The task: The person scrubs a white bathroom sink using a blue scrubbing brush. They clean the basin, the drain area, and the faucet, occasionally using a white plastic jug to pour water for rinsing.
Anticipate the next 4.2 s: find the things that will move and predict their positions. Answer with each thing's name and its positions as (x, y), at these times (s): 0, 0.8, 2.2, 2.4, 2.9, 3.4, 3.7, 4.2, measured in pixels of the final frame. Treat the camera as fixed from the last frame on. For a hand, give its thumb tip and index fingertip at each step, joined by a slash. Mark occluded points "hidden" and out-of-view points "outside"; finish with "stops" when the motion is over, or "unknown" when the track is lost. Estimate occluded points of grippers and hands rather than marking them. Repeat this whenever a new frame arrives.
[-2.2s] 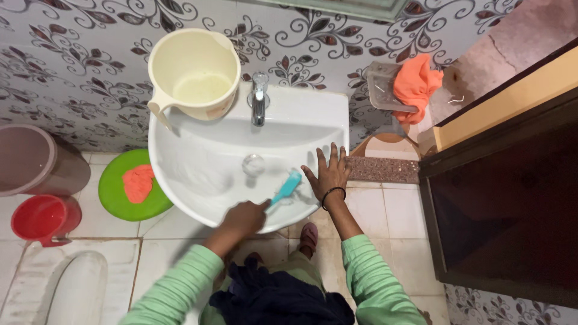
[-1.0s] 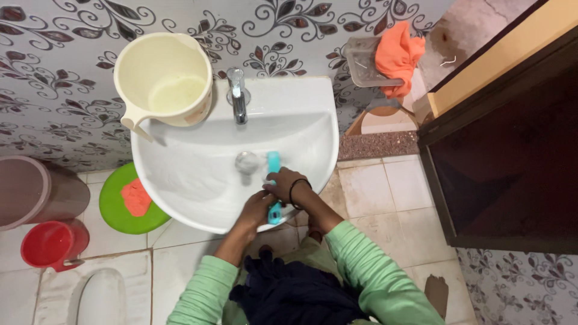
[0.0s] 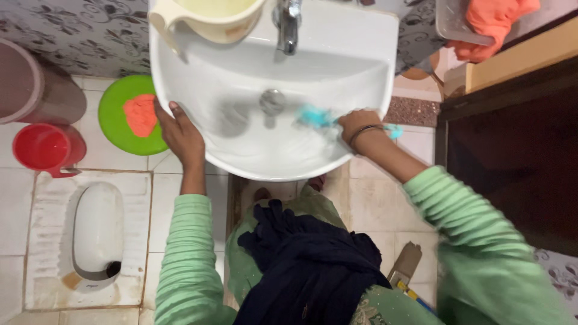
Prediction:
turquoise scrubbing brush: (349, 124) (257, 130) (234, 93) (255, 120) (263, 97) (246, 80) (341, 83) (302, 83)
left hand: (173, 105)/(154, 100) (159, 112)/(162, 97) (153, 116)/(160, 98) (157, 114)/(160, 98) (160, 111)/(159, 100) (157, 109)/(158, 98) (158, 109)/(156, 98) (164, 110)/(159, 101)
right hand: (337, 136)/(326, 134) (271, 138)/(253, 132) (247, 105)/(232, 99) (268, 125)/(251, 120) (268, 110)/(264, 109) (257, 91)/(244, 82) (331, 94)/(328, 92) (296, 89)/(286, 86)

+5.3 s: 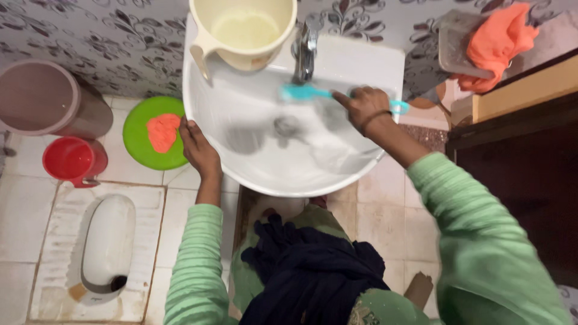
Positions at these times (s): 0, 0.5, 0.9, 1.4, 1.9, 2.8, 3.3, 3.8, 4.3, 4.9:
turquoise scrubbing brush: (343, 97) (364, 83) (403, 88) (384, 88) (323, 144) (384, 166) (353, 166) (290, 169) (304, 167) (279, 152)
left hand: (190, 121)/(185, 115) (187, 118)/(183, 112) (189, 120)/(183, 113) (189, 121)/(184, 114) (190, 122)/(185, 114) (187, 119)/(185, 110) (186, 119)/(183, 111) (185, 122)/(188, 112) (166, 140)/(186, 115) (179, 165)/(192, 137)
right hand: (349, 102)/(333, 94) (366, 92)/(349, 83) (395, 91)/(377, 86) (382, 95)/(371, 90) (333, 146)/(329, 144) (391, 164)/(386, 162) (363, 161)/(353, 156) (302, 176)/(294, 167) (310, 171)/(298, 165) (286, 161)/(285, 158)

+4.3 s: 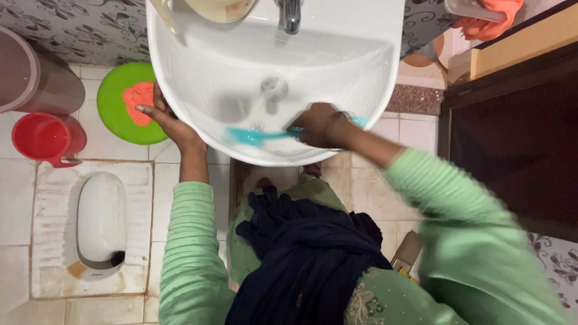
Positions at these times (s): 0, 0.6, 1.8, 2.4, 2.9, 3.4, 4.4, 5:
turquoise scrubbing brush: (296, 132) (268, 116) (307, 102) (292, 99) (329, 108) (338, 83) (325, 128) (312, 130)
left hand: (138, 109)/(159, 78) (157, 137)/(169, 103) (164, 142)/(188, 116) (195, 143)/(210, 120) (211, 153)/(224, 134) (243, 148)/(237, 134) (231, 140)/(216, 130) (227, 142)/(218, 130)
right hand: (302, 135)/(290, 129) (276, 126)/(275, 123) (306, 108)/(305, 110) (294, 108)/(293, 109) (325, 116)/(319, 113) (330, 98)/(328, 97) (324, 137)/(319, 134) (307, 134)/(288, 128)

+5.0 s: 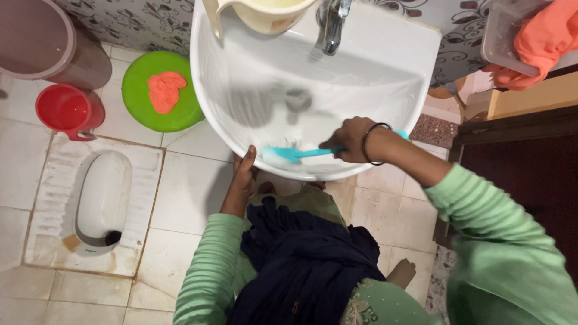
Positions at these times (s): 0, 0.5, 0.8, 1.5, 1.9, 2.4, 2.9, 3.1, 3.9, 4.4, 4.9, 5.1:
turquoise scrubbing brush: (336, 149) (319, 139) (287, 93) (430, 103) (417, 8) (400, 11) (420, 7) (468, 24) (435, 4) outside outside (441, 16)
cream-white plastic jug: (268, 11) (268, 11) (268, 11) (268, 11) (268, 11) outside outside outside outside outside outside (208, 3)
left hand: (253, 147)/(245, 135) (256, 148)/(250, 136) (256, 149)/(249, 135) (246, 144)/(213, 134) outside outside outside outside outside outside (162, 36)/(133, 23) (160, 46)/(125, 29)
right hand: (331, 151)/(313, 143) (325, 138)/(323, 138) (293, 107)/(293, 102) (435, 109)/(415, 91) (419, 9)/(399, 2) (416, 12)/(399, 7) (424, 13)/(405, 5) (449, 27)/(434, 13) (435, 7)/outside outside (376, 1)/outside (427, 19)/(411, 6)

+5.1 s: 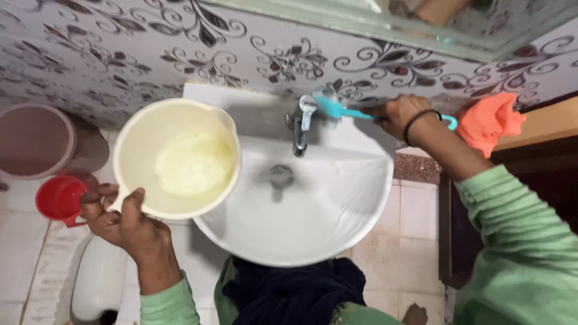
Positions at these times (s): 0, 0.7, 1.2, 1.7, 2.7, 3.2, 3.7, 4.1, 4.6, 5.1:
turquoise scrubbing brush: (383, 117) (351, 118) (371, 161) (311, 152) (230, 104) (232, 91) (237, 91) (261, 101) (337, 84) (349, 111)
cream-white plastic jug: (177, 160) (200, 159) (203, 156) (177, 162) (161, 175) (154, 172) (168, 161) (174, 140) (187, 101) (204, 82)
left hand: (140, 194)/(109, 191) (158, 193)/(129, 191) (156, 192)/(128, 189) (126, 205)/(97, 207) (103, 217)/(71, 220) (101, 216)/(67, 222) (118, 207)/(86, 211) (128, 188)/(92, 192) (145, 143)/(112, 143) (167, 115)/(142, 112)
right hand: (371, 121)/(357, 109) (357, 126)/(342, 112) (369, 171)/(357, 153) (315, 160)/(297, 141) (232, 104)/(237, 105) (236, 99)/(241, 101) (234, 95)/(239, 97) (259, 107)/(258, 108) (335, 88)/(329, 84) (358, 123)/(346, 112)

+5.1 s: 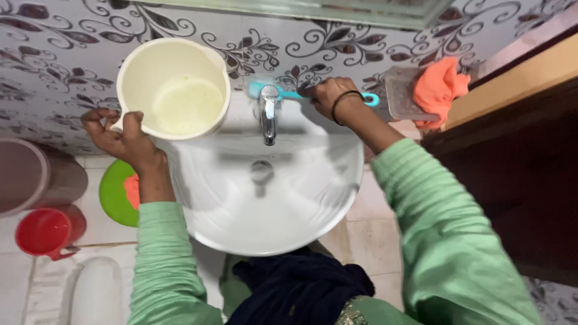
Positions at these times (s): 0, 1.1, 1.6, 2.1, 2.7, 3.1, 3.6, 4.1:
turquoise scrubbing brush: (312, 96) (392, 138) (371, 145) (358, 168) (310, 169) (312, 171) (338, 190) (286, 184)
cream-white plastic jug: (173, 90) (195, 100) (193, 97) (195, 96) (198, 96) (193, 94) (190, 105) (246, 194)
left hand: (138, 119)/(112, 118) (152, 106)/(136, 98) (150, 106)/(135, 99) (152, 103)/(137, 94) (154, 105)/(140, 93) (150, 102)/(136, 92) (148, 118)/(127, 113) (215, 185)/(195, 176)
right hand: (323, 105)/(311, 97) (378, 141)/(374, 127) (363, 151)/(356, 134) (351, 172)/(352, 165) (317, 176)/(318, 162) (314, 177)/(316, 160) (335, 197)/(333, 177) (292, 193)/(273, 179)

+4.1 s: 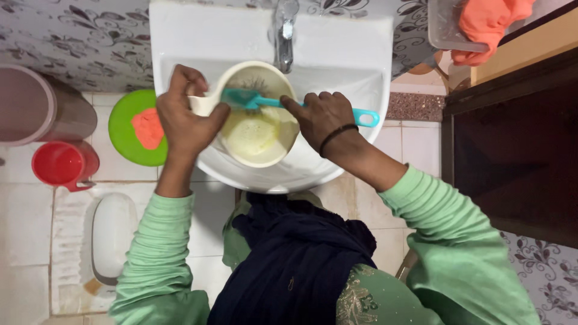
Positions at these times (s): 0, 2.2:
turquoise scrubbing brush: (298, 107) (315, 146)
right hand: (304, 117)/(284, 101) (325, 146)/(312, 140)

